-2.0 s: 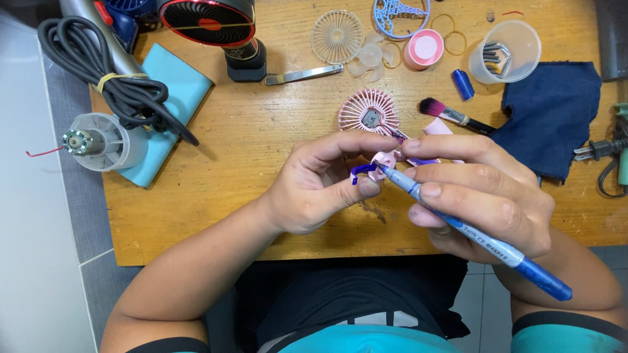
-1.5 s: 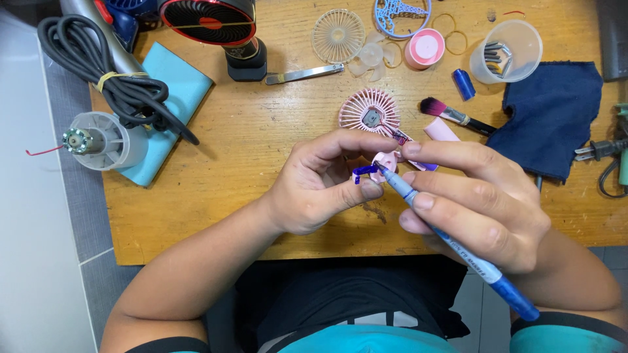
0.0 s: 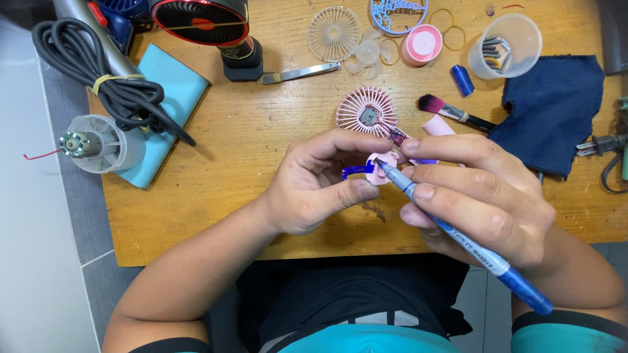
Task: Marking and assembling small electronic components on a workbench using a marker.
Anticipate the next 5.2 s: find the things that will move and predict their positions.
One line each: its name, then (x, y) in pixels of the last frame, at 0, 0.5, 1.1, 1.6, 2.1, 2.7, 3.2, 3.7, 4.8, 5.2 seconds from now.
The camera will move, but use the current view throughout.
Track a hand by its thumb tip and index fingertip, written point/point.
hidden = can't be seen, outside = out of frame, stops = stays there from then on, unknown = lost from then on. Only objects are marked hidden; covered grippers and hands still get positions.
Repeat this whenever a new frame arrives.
blue and silver marker pen: (463, 236) (470, 233) (475, 233) (487, 225) (497, 221) (523, 198) (518, 195) (502, 211) (495, 219) (506, 211)
left hand: (374, 190)/(384, 149) (374, 188)/(385, 145) (374, 188)/(387, 145) (373, 188)/(386, 146) (375, 188)/(390, 147) (379, 189)/(396, 153) (374, 187)/(398, 155) (362, 181)/(392, 156) (360, 176)/(390, 154) (362, 176)/(392, 158)
right hand: (408, 213)/(421, 193) (410, 211)/(422, 190) (417, 214)/(425, 193) (421, 209)/(428, 188) (428, 204)/(431, 187) (438, 182)/(437, 171) (438, 188)/(434, 173) (430, 200)/(432, 176) (423, 200)/(432, 179) (430, 203)/(433, 178)

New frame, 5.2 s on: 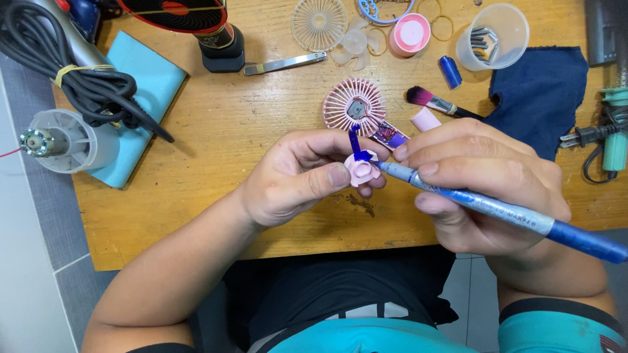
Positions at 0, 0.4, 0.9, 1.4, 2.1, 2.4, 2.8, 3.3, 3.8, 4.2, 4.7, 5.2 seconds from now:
blue and silver marker pen: (498, 209) (487, 204) (483, 200) (485, 199) (479, 199) (476, 200) (477, 200) (441, 210) (446, 213) (452, 211) (457, 214) (435, 212)
small pink plastic part with blue-inked arm: (360, 162) (365, 142) (364, 137) (361, 138) (361, 141) (359, 140) stops
left hand: (350, 173)/(381, 154) (350, 152)/(371, 152) (350, 149)/(359, 144) (351, 153)/(354, 147) (354, 158)/(348, 156) (351, 153)/(347, 156) (351, 156)/(346, 159) (347, 151)/(343, 157) stops
right hand: (421, 200)/(424, 175) (410, 185)/(420, 165) (412, 183)/(416, 161) (411, 182)/(414, 163) (410, 181)/(418, 163) (407, 181)/(414, 163) (404, 178)/(416, 161) (384, 183)/(397, 168) (389, 188)/(397, 172) (394, 186)/(402, 169) (397, 188)/(407, 171) (382, 188)/(395, 170)

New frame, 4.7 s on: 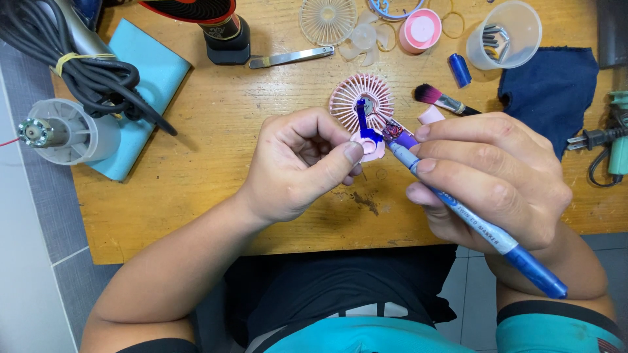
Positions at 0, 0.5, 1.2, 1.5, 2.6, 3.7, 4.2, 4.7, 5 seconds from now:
blue and silver marker pen: (473, 216) (450, 213) (438, 214) (429, 215) (518, 202) (505, 203) (508, 206) (512, 208) (516, 206)
right hand: (410, 188)/(421, 170) (395, 187)/(408, 169) (387, 185)/(402, 170) (386, 183)/(402, 171) (451, 185)/(458, 160) (434, 178)/(446, 158) (435, 184)/(444, 165) (437, 183)/(446, 164) (450, 186)/(457, 166)

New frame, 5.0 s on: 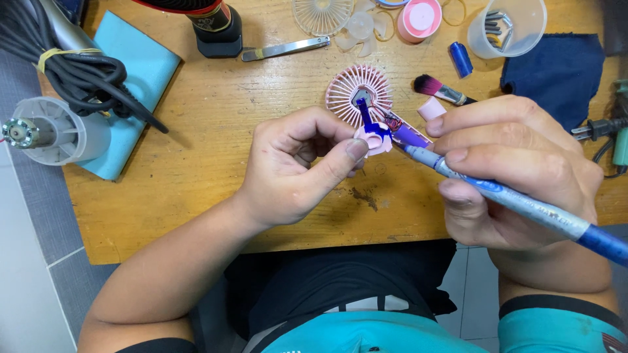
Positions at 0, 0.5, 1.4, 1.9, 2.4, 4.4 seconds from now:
small pink plastic part with blue-inked arm: (373, 133) (373, 135) (376, 139) (379, 143) (381, 145) (349, 89)
left hand: (360, 148)/(358, 147) (361, 149)/(359, 148) (365, 152)/(359, 151) (369, 155)/(359, 156) (369, 158)/(360, 159) (339, 102)/(341, 107)

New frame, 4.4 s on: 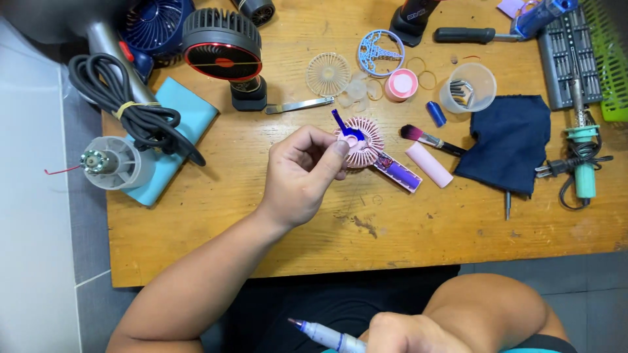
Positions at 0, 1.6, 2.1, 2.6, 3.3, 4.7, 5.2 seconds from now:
blue and silver marker pen: hidden hidden hidden hidden (350, 310) (500, 326) (425, 159)
small pink plastic part with blue-inked arm: (349, 136) (349, 143) (350, 141) (353, 145) (351, 144) (354, 148) (356, 152)
left hand: (342, 145)/(344, 149) (344, 152)/(345, 156) (342, 153)/(344, 157) (345, 156)/(343, 160) (345, 156)/(343, 161) (346, 159)/(343, 162) (349, 162)/(348, 159)

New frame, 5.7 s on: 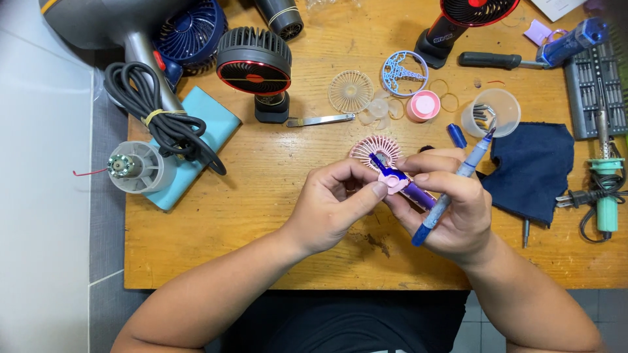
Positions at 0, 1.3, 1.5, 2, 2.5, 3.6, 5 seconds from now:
blue and silver marker pen: (454, 184) (457, 231) (454, 230) (464, 224) (457, 225) (450, 228) (428, 232)
small pink plastic part with blue-inked arm: (391, 177) (380, 173) (381, 176) (382, 174) (380, 170) (376, 168) (380, 164)
left hand: (381, 187)/(381, 185) (373, 184)/(364, 187) (374, 185)/(365, 188) (375, 184)/(367, 188) (372, 181)/(368, 182) stops
right hand: (386, 196)/(422, 182) (426, 224)/(431, 199) (423, 224)/(427, 200) (432, 218)/(430, 196) (426, 221)/(423, 196) (418, 221)/(418, 198) (403, 223)/(404, 200)

